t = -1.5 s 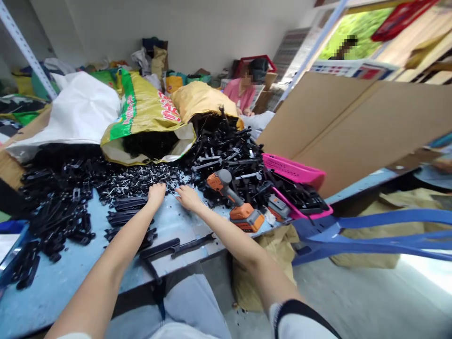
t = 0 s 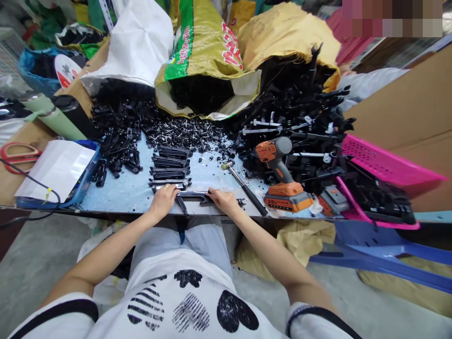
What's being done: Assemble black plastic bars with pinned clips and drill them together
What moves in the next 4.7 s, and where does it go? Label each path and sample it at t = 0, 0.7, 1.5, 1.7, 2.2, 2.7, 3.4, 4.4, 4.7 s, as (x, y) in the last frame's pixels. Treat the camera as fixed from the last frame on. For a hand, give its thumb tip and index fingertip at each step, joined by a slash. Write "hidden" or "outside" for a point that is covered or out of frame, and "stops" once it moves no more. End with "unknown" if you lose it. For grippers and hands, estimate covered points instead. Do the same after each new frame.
black plastic bar: (192, 195) (193, 195) (178, 200) (177, 200) (201, 205) (195, 200) (185, 209) (186, 208) (162, 198)
black forked arm: (222, 202) (224, 204) (216, 215) (216, 215) (211, 211) (202, 204) (198, 212) hidden hidden
left hand: (176, 189)/(176, 189) (178, 188)/(178, 189) (180, 209)/(175, 211) (178, 208)/(173, 212) (195, 213)/(194, 201) (196, 208)/(194, 194) (183, 211)/(179, 206) (181, 227)/(185, 198) (182, 204)/(177, 184)
right hand: (208, 196)/(208, 191) (211, 198)/(208, 192) (178, 200)/(171, 190) (175, 202)/(170, 192) (207, 213)/(206, 197) (201, 205)/(196, 192) (198, 208)/(209, 207) (208, 176)/(216, 164) unknown

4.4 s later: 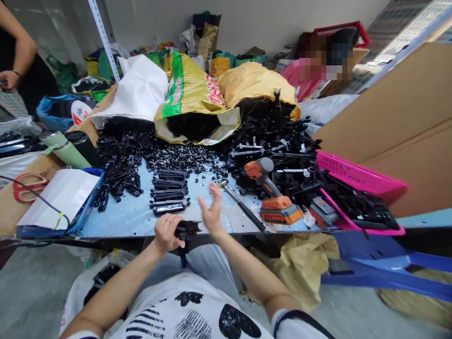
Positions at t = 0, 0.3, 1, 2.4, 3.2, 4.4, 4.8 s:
orange cordless drill: (271, 189) (265, 184) (250, 173) (164, 157) (167, 179) hidden (203, 153)
black plastic bar: (186, 228) (162, 219) (156, 221) stops
left hand: (184, 245)/(185, 217) (183, 224)/(176, 205) (189, 187)/(179, 177) (188, 188)/(178, 178) (189, 207)/(176, 193) (178, 186)/(174, 177) (175, 184)/(173, 176)

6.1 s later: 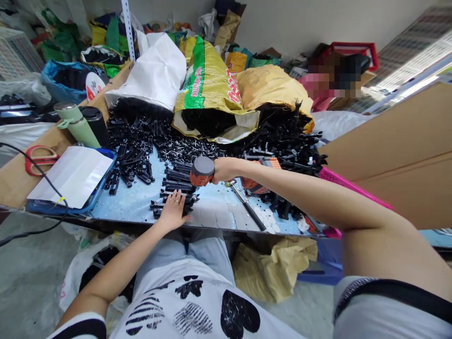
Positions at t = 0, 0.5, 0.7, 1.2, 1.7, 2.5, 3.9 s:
orange cordless drill: (225, 171) (226, 185) (220, 190) (265, 198) (277, 194) stops
bunch of assembled black bars: (177, 187) (177, 187) (177, 187) (177, 187) (177, 187) (187, 186) (184, 197)
left hand: (191, 212)/(185, 195) (187, 213)/(184, 195) (187, 215)/(184, 199) (188, 213)/(188, 202) (191, 211)/(189, 208) (190, 186)/(188, 183) (181, 194)/(179, 192)
right hand: (215, 183)/(213, 181) (215, 198)/(214, 192) (210, 204)/(208, 199) (249, 198)/(243, 191) (264, 185)/(272, 184) (199, 168)/(197, 166) (184, 191)/(184, 180)

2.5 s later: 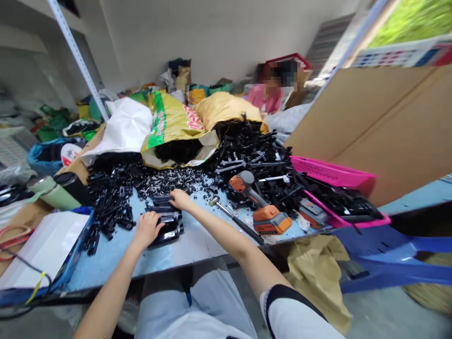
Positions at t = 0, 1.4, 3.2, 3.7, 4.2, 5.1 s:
bunch of assembled black bars: (165, 219) (165, 231) hidden hidden hidden hidden
white sack of black parts: hidden hidden outside (101, 297) stops
short black plastic clip: hidden hidden hidden hidden (131, 208) (151, 199)
left hand: (163, 219)/(162, 216) (156, 231)/(157, 229) outside (125, 213)/(123, 208) (131, 198)/(128, 199) (143, 204)/(148, 199)
right hand: (172, 198)/(171, 196) (158, 227)/(161, 213) (104, 328)/(110, 318) (203, 242)/(201, 246) (203, 212)/(201, 217) (186, 158)/(187, 160)

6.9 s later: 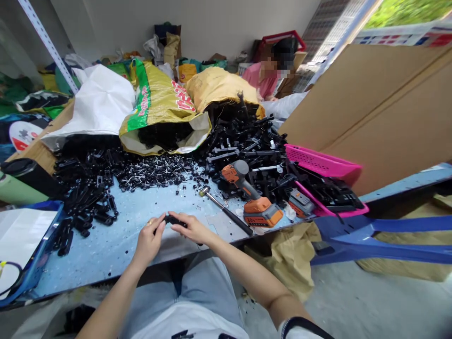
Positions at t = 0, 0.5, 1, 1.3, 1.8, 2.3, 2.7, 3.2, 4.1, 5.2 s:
black plastic bar: (180, 224) (156, 216) (161, 222) (166, 226) (155, 231) (155, 231) (155, 231) (155, 231) (155, 231) (158, 246)
short black plastic clip: (160, 225) (152, 224) (148, 228) (151, 235) (157, 247) (157, 247) (157, 247) (157, 247) (157, 247) (155, 250)
black forked arm: hidden hidden hidden hidden (172, 213) (185, 236) (185, 233) (181, 238) (191, 232) (191, 232)
left hand: (165, 221)/(168, 212) (161, 223)/(164, 207) (153, 225)/(152, 214) (167, 236)/(178, 225) (155, 206)/(156, 202) (170, 233)/(175, 225) (187, 242)/(180, 223) (180, 244)/(175, 224) (182, 204)/(180, 198) (149, 229)/(151, 230)
right hand: (174, 226)/(167, 210) (166, 224)/(161, 203) (166, 206)/(161, 196) (206, 160)/(207, 158) (174, 214)/(179, 199) (192, 239)/(196, 232) (191, 237)/(196, 231) (188, 238)/(192, 234) (190, 220)/(194, 218) (187, 214)/(190, 214)

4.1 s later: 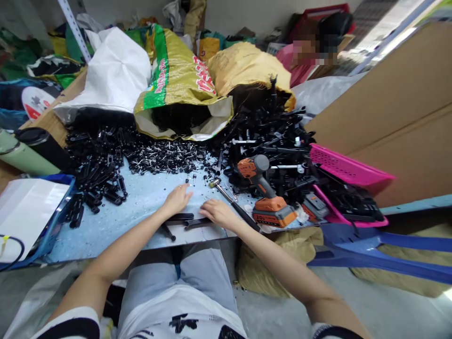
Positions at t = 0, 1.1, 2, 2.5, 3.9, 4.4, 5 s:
black plastic bar: (179, 218) (175, 218) (175, 217) (172, 220) (177, 227) (187, 271) (164, 178)
black forked arm: (200, 222) (200, 222) (200, 222) (200, 222) (191, 234) hidden hidden
left hand: (191, 195)/(189, 188) (157, 215)/(158, 217) (158, 220)/(161, 215) (169, 229)/(164, 234) (176, 220)/(169, 223) (164, 279)/(186, 258) (176, 177)/(170, 167)
right hand: (198, 211)/(201, 209) (196, 205)/(199, 206) (185, 221)/(182, 213) (166, 222)/(154, 214) (195, 232)/(205, 226) (178, 252)/(166, 248) (183, 132)/(183, 129)

